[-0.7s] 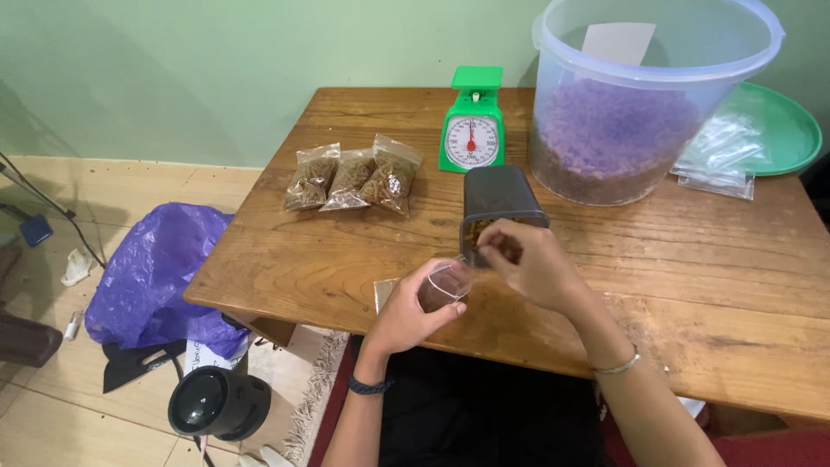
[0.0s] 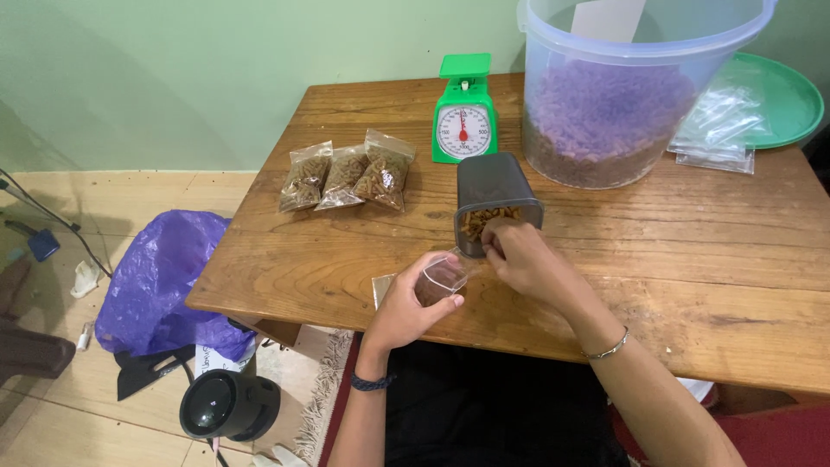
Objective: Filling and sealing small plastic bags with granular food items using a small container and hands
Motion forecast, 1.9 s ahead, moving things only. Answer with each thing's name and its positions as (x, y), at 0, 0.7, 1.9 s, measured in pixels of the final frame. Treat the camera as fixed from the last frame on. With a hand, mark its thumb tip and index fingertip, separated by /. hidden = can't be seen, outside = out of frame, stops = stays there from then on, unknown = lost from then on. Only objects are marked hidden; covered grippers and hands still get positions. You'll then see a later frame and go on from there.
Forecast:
right hand: (480, 246)/(489, 253) (478, 243)/(473, 242) (464, 257)/(463, 262)

